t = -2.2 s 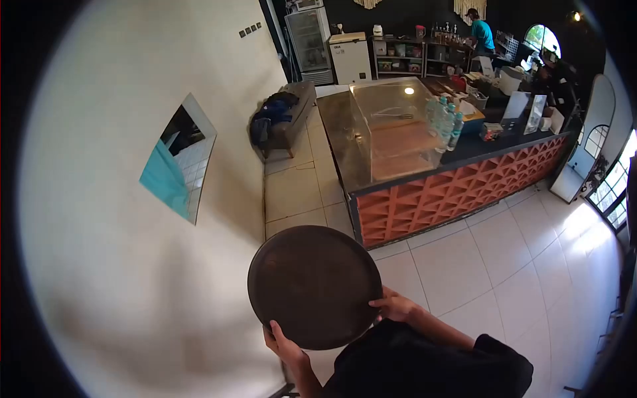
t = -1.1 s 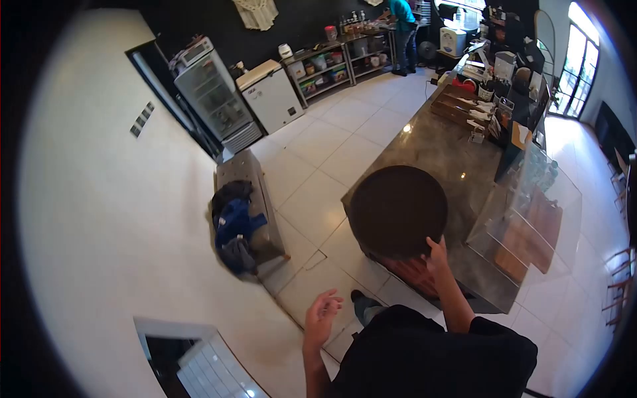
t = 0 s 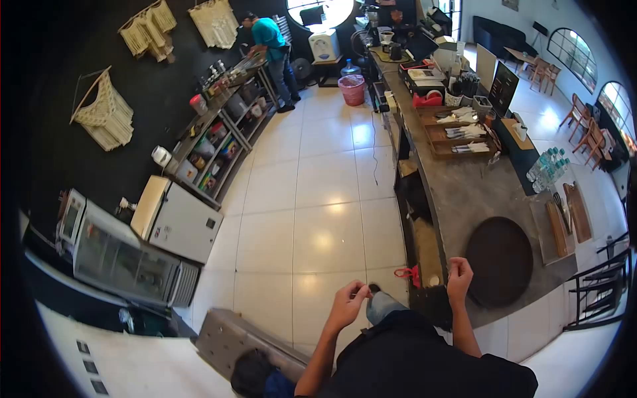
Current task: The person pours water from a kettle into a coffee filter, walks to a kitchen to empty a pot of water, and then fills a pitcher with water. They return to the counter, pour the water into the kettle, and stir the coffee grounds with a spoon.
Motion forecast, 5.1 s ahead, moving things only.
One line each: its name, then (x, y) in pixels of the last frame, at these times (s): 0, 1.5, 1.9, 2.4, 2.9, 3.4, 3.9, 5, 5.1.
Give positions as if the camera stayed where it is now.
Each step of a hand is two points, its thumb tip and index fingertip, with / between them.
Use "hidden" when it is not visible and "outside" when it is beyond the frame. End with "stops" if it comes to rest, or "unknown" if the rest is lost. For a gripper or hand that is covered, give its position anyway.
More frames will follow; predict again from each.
dark gooseneck kettle: (395, 52) (395, 52) (395, 52) (395, 52) (397, 48) (395, 27) (392, 21) (387, 17) (386, 17)
left hand: (367, 287)/(369, 291) (338, 69)/(337, 71) (340, 61)/(342, 58) (361, 41)/(365, 40) (377, 32)/(379, 34) (384, 32)/(387, 34) stops
right hand: (455, 263)/(453, 261) (350, 61)/(348, 64) (374, 49)/(373, 50) (391, 54)/(395, 55) (400, 50)/(396, 53) (395, 26)/(396, 29) (393, 21)/(394, 22) (387, 17)/(392, 18) (387, 16)/(391, 17)

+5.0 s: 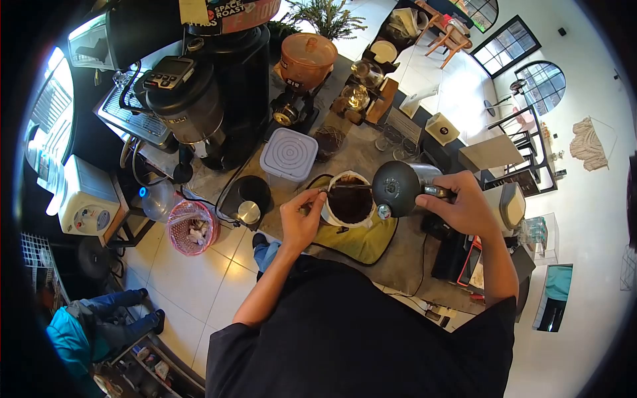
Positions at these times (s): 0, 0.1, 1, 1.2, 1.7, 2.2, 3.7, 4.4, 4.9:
dark gooseneck kettle: (400, 188) (399, 191) (431, 212) (444, 214) (386, 235) (377, 261) hidden hidden hidden
left hand: (323, 196)/(320, 192) (323, 195)/(320, 191) (322, 199)/(319, 190) (314, 209)/(314, 201) (298, 251)/(311, 232) (311, 294)/(314, 287) outside outside outside
right hand: (421, 199)/(437, 197) (421, 201)/(436, 199) (447, 232)/(460, 228) (462, 225)/(464, 227) (393, 253)/(387, 261) (329, 329)/(327, 327) unknown

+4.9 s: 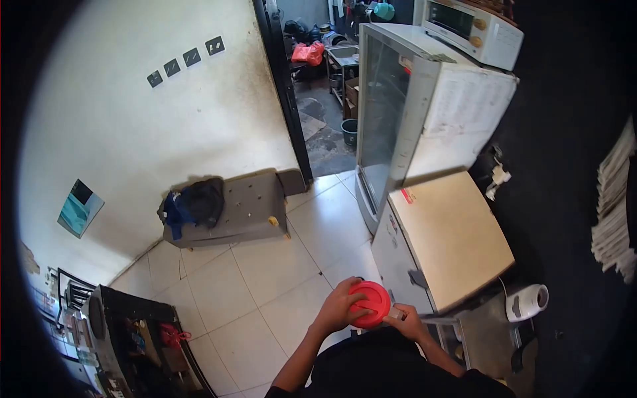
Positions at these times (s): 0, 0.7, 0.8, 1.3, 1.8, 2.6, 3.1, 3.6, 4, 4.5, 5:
clear plastic pitcher: (370, 320) (316, 81) (314, 75) (315, 39) (301, 36) (229, 65) (184, 81) (149, 104) (134, 113) (116, 125) (123, 125)
red pitcher lid: (367, 303) (308, 58) (306, 55) (311, 24) (291, 27) (221, 49) (177, 71) (143, 103) (124, 113) (117, 120) (111, 125)
left hand: (370, 312)/(365, 299) (322, 134)/(314, 135) (320, 122)/(313, 124) (315, 67)/(312, 68) (293, 66)/(289, 68) (226, 79)/(224, 81) (185, 94)/(184, 96) (149, 121)/(148, 124) (124, 131)/(128, 130) unknown
right hand: (384, 318)/(387, 319) (332, 136)/(334, 142) (329, 124)/(331, 130) (324, 75)/(325, 80) (314, 60)/(320, 62) (241, 82)/(243, 85) (196, 93)/(199, 95) (160, 112)/(162, 114) (144, 118)/(145, 121) (124, 128)/(126, 130) (130, 128)/(130, 130)

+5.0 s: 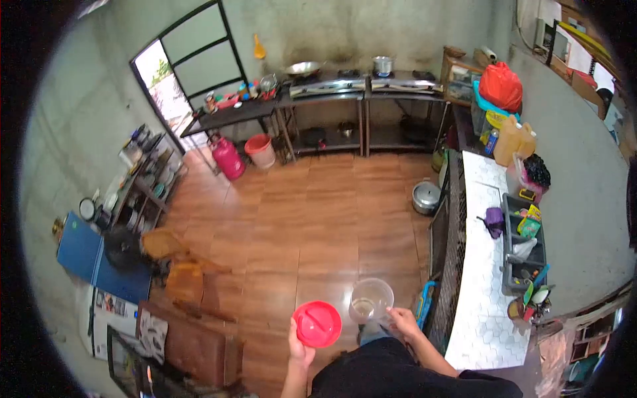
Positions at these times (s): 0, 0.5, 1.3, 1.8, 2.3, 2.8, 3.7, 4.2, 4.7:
clear plastic pitcher: (370, 301) (296, 243) (189, 268) (178, 270) stops
red pitcher lid: (317, 324) (261, 275) (192, 300) (197, 290) stops
left hand: (289, 320)/(304, 310) (249, 286)/(254, 278) (196, 310)/(203, 312) (201, 294)/(209, 299) (200, 294)/(205, 297) (194, 282)/(197, 283) (338, 206)/(331, 213) (388, 181)/(386, 185) (405, 165)/(404, 169)
right hand: (388, 307)/(387, 318) (312, 244)/(320, 250) (194, 264)/(199, 267) (182, 264)/(186, 266) (180, 262)/(182, 260) (193, 272)/(193, 283) (367, 199)/(365, 204) (437, 230)/(437, 230) (495, 243)/(493, 267)

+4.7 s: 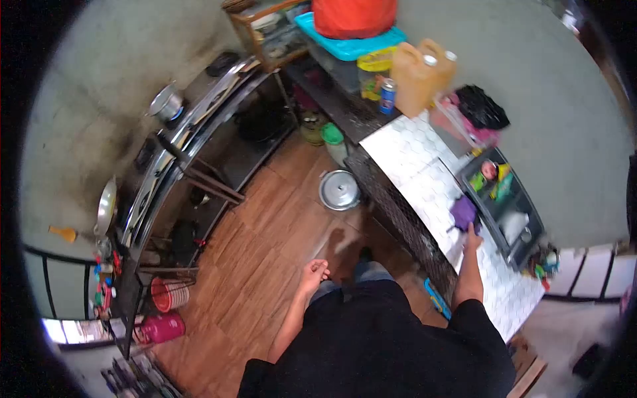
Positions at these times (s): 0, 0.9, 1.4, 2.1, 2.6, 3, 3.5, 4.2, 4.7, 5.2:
purple and black pot holder: (464, 213) (273, 190) (189, 170) (193, 110) (195, 102) (177, 99) (157, 120) (139, 139) (143, 114) (145, 114)
purple and black pot holder: (464, 213) (275, 189) (191, 165) (196, 108) (198, 98) (181, 93) (164, 109) (188, 91) (179, 79) (177, 80)
left hand: (325, 262)/(327, 262) (267, 190)/(273, 190) (204, 165)/(202, 167) (188, 137)/(192, 139) (195, 127)/(195, 132) (186, 101)/(180, 102) (161, 129)/(164, 127) (142, 137)/(143, 139) (143, 114)/(144, 118) (144, 115)/(146, 121)
right hand: (469, 221)/(478, 238) (292, 196)/(292, 186) (210, 151)/(201, 165) (199, 101)/(197, 108) (204, 95)/(202, 103) (189, 97)/(187, 108) (171, 102)/(169, 112) (192, 84)/(191, 88) (175, 73)/(180, 78) (177, 80)/(178, 82)

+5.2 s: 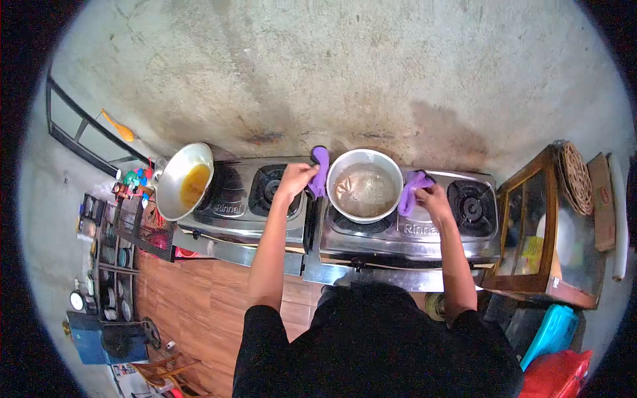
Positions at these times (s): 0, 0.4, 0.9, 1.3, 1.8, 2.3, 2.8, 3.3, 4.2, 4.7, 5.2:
purple and black pot holder: (318, 172) (324, 175) (276, 216) (210, 325) (209, 397) outside outside outside outside outside outside
purple and black pot holder: (414, 192) (408, 189) (374, 197) (273, 284) (214, 352) (191, 378) (175, 394) outside (165, 395) (161, 394) (168, 392)
two-handled aluminium pot: (364, 185) (364, 186) (325, 208) (246, 302) (217, 371) (204, 394) outside outside outside stops
left hand: (317, 167)/(314, 177) (324, 170)/(320, 181) (271, 212)/(274, 224) (207, 325)/(215, 331) (207, 397)/(215, 397) outside outside outside outside outside outside
right hand: (414, 189)/(413, 188) (407, 184)/(405, 185) (372, 191)/(370, 193) (267, 281)/(267, 281) (210, 351)/(210, 352) (188, 379)/(188, 379) (174, 396)/(176, 395) outside (163, 394)/(165, 395) (159, 392)/(160, 394) (166, 391)/(168, 392)

